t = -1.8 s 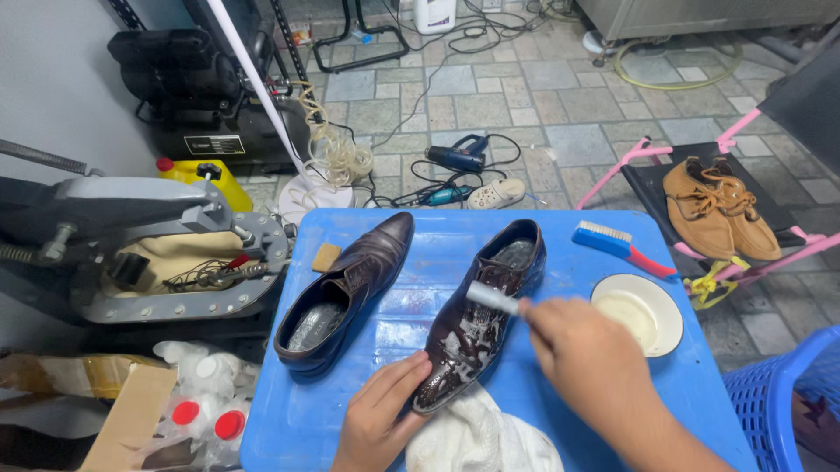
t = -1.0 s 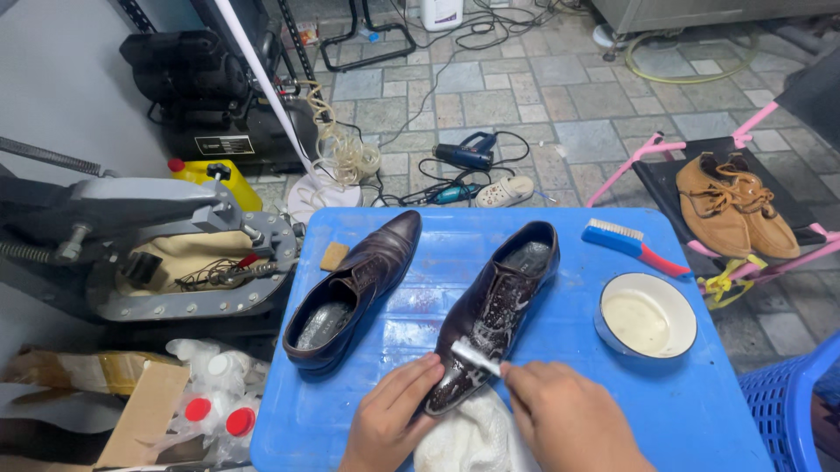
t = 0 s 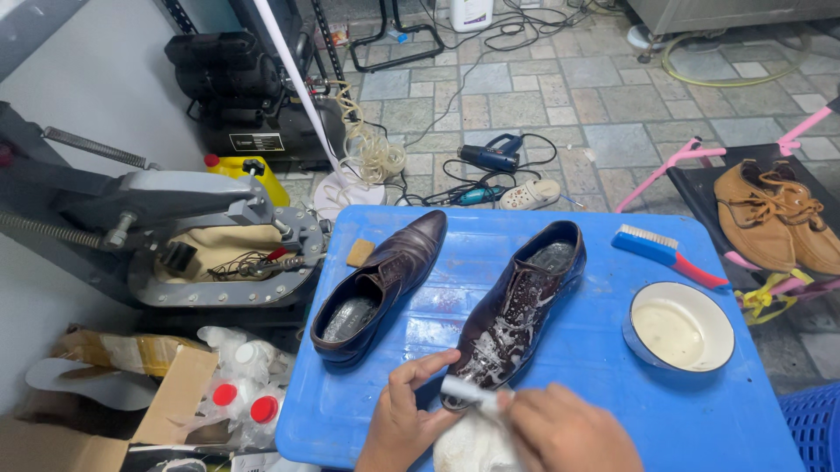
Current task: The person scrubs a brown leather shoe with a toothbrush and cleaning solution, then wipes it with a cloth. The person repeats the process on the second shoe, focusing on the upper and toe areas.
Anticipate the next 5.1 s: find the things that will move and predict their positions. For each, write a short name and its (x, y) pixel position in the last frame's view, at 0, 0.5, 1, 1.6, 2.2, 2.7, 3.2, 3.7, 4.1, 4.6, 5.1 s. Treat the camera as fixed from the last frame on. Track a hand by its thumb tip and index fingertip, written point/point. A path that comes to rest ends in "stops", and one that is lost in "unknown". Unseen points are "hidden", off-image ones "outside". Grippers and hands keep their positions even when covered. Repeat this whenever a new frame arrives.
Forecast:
dark brown leather shoe: (514, 312) (514, 312) (515, 320) (503, 311) (488, 299) (486, 311) (482, 312) (484, 316) (491, 319) (494, 315) (487, 317)
white toothbrush: (496, 400) (532, 370) (576, 305) (574, 306) (703, 335) (675, 315) (521, 341) (537, 327) (486, 388) (492, 376) (562, 321)
left hand: (469, 406)/(428, 366) (468, 407)/(451, 357) (461, 403)/(452, 356) (451, 391)/(431, 343) (437, 377)/(416, 329) (425, 388)/(415, 351) (426, 388)/(417, 351) (427, 395)/(417, 353) stops
right hand: (513, 423)/(506, 402) (544, 392)/(541, 370) (585, 331)/(581, 310) (579, 324)/(580, 306) (718, 344)/(716, 337) (681, 332)/(686, 319) (537, 358)/(534, 339) (542, 361)/(538, 342) (505, 410)/(498, 384) (499, 408)/(493, 381) (569, 344)/(570, 328)

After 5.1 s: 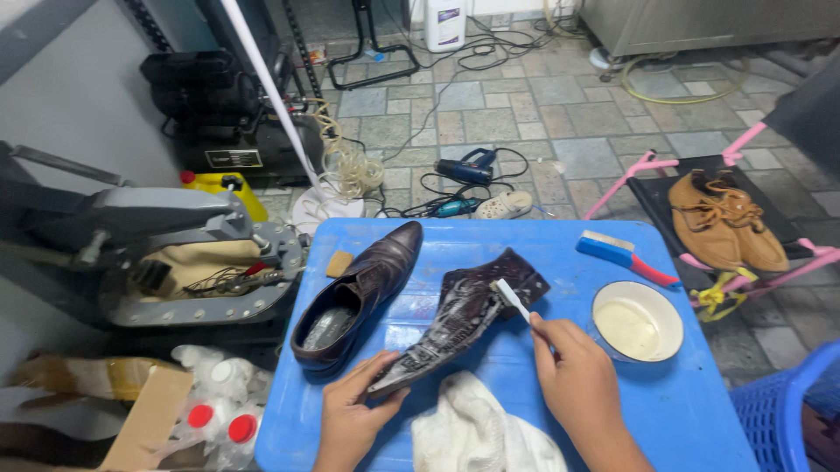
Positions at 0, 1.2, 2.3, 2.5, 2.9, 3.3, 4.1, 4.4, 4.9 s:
dark brown leather shoe: (459, 316) (457, 317) (472, 333) (477, 336) (477, 340) (487, 340) (485, 341) (480, 339) (468, 330)
white toothbrush: (529, 317) (674, 325) (527, 324) (501, 342) (526, 320) (497, 382) (472, 397) (482, 412) (526, 343)
left hand: (405, 396)/(396, 354) (410, 395)/(385, 345) (411, 397)/(386, 344) (411, 399)/(398, 349) (408, 407)/(407, 362) (406, 406)/(416, 362) (411, 399)/(414, 361) (411, 396)/(407, 358) (399, 395)/(398, 353)
right hand: (536, 338)/(536, 323) (680, 340)/(678, 334) (526, 354)/(524, 329) (517, 365)/(513, 338) (528, 360)/(524, 336) (510, 413)/(505, 375) (490, 431)/(481, 398) (502, 441)/(489, 407) (529, 372)/(526, 351)

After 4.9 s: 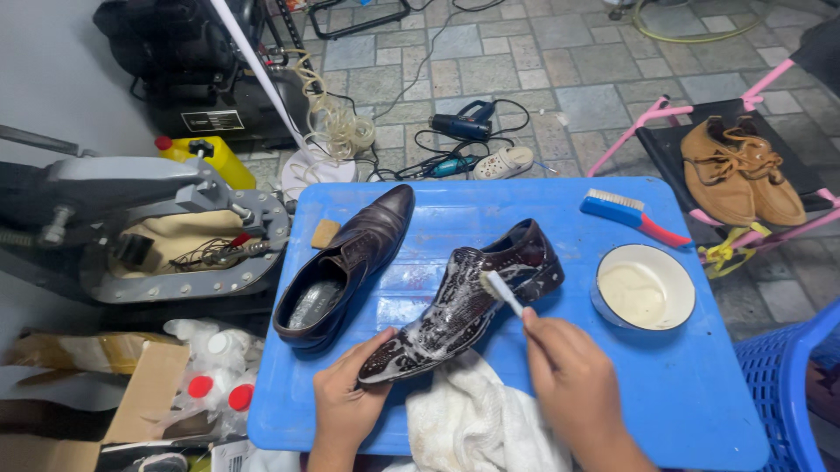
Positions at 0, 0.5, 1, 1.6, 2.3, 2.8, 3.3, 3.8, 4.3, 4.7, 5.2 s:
dark brown leather shoe: (462, 302) (443, 294) (442, 299) (445, 300) (441, 301) (446, 306) (447, 308) (439, 303) (435, 294) (442, 292) (457, 311)
white toothbrush: (522, 313) (562, 282) (537, 280) (550, 255) (567, 266) (578, 270) (573, 268) (559, 290) (540, 301) (585, 306) (672, 296)
left hand: (392, 369)/(388, 327) (380, 368)/(370, 327) (373, 371)/(370, 331) (375, 372)/(368, 332) (375, 370)/(368, 329) (374, 369)/(372, 332) (375, 371)/(373, 334) (376, 370)/(370, 329) (378, 368)/(368, 327) (373, 358)/(368, 312) (384, 350)/(384, 311)
right hand: (525, 344)/(522, 322) (560, 299)/(561, 280) (545, 300)/(544, 285) (552, 270)/(547, 257) (570, 278)/(569, 265) (580, 275)/(578, 266) (576, 274)/(572, 268) (559, 312)/(560, 303) (544, 320)/(543, 305) (588, 326)/(592, 310) (692, 305)/(678, 299)

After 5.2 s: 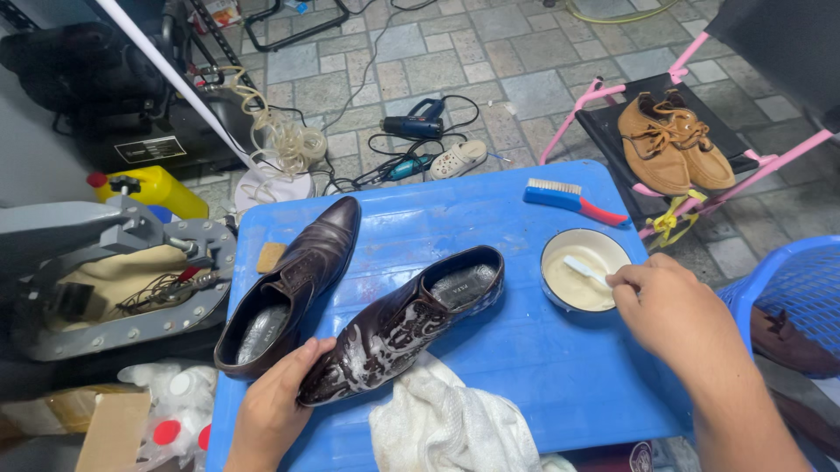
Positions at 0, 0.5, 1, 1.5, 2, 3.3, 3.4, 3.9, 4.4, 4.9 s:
dark brown leather shoe: (399, 323) (397, 323) (396, 325) (383, 337) (382, 334) (406, 326) (407, 328) (407, 325) (407, 325) (395, 331)
white toothbrush: (606, 281) (612, 276) (562, 318) (508, 332) (496, 340) (516, 347) (514, 348) (509, 341) (481, 364) (498, 332)
left hand: (326, 374)/(313, 337) (275, 400)/(329, 342) (509, 269)/(486, 219) (448, 262)/(427, 229) (437, 254)/(428, 223) (370, 255)/(374, 200) (385, 257)/(380, 202) (408, 252)/(385, 198) (418, 253)/(387, 188) (424, 245)/(402, 193)
right hand: (624, 288)/(613, 283) (619, 290)/(618, 273) (564, 331)/(565, 305) (510, 343)/(507, 321) (501, 357)/(498, 337) (520, 360)/(516, 339) (516, 361)/(514, 345) (514, 355)/(513, 336) (490, 384)/(488, 366) (502, 348)/(503, 330)

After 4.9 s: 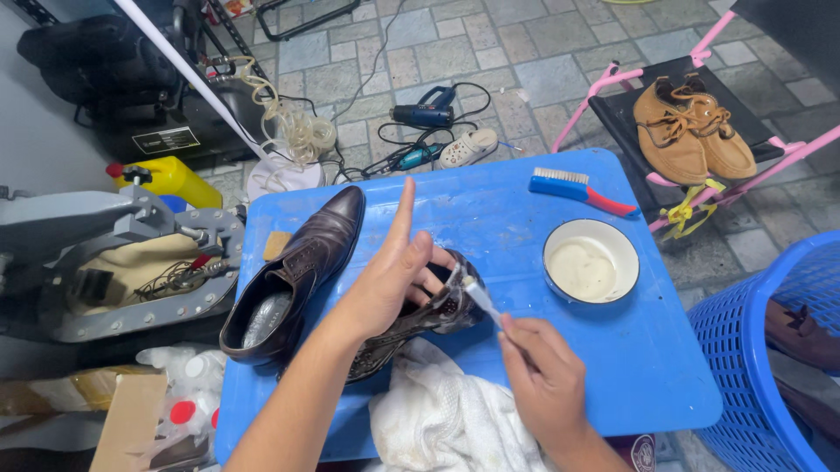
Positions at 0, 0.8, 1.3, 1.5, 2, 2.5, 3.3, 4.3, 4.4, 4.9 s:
dark brown leather shoe: (398, 323) (396, 326) (398, 323) (403, 318) (373, 325) (384, 300) (398, 275) (388, 260) (386, 263) (382, 273)
white toothbrush: (501, 324) (502, 314) (499, 319) (479, 332) (450, 336) (434, 328) (411, 345) (436, 324) (441, 311) (434, 307)
left hand: (421, 237)/(403, 185) (430, 226)/(415, 192) (442, 205)/(411, 188) (433, 196)/(412, 189) (332, 434)/(255, 357) (349, 398)/(260, 363) (374, 374)/(298, 347) (346, 355)/(279, 330) (342, 358)/(277, 334) (339, 375)/(274, 343)
right hand: (505, 340)/(506, 322) (506, 325)/(506, 309) (495, 329)/(494, 314) (481, 342)/(483, 329) (455, 356)/(453, 341) (443, 349)/(437, 336) (421, 370)/(420, 359) (439, 339)/(437, 325) (447, 326)/(446, 311) (439, 324)/(439, 313)

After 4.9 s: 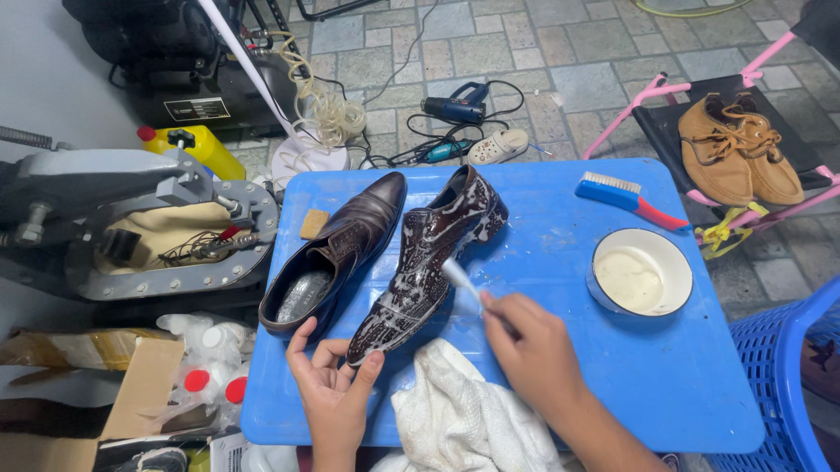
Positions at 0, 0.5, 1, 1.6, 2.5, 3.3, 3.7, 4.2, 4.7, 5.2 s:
dark brown leather shoe: (428, 260) (436, 282) (437, 279) (444, 276) (447, 272) (420, 301) (406, 306) (394, 314) (412, 281) (416, 289)
white toothbrush: (483, 299) (670, 268) (680, 284) (679, 295) stops
white cloth: (467, 413) (467, 413) (467, 413) (497, 425) (546, 394) (528, 375) (503, 377) (508, 374) (468, 391) (501, 371)
left hand: (379, 357)/(315, 319) (392, 373)/(323, 324) (387, 364)/(318, 312) (469, 441)/(458, 416) (493, 281)/(481, 250) (465, 343)/(415, 305) (433, 348)/(418, 281) (343, 404)/(284, 344) (366, 391)/(308, 337) (476, 217)/(458, 166)
right hand: (487, 316)/(487, 305) (682, 292)/(678, 267) (693, 294)/(699, 276) (498, 384)/(480, 352) (610, 351)/(567, 334) (574, 314)/(561, 281) (497, 281)/(487, 243) (522, 272)/(497, 243) (470, 338)/(469, 290) (506, 281)/(535, 237)

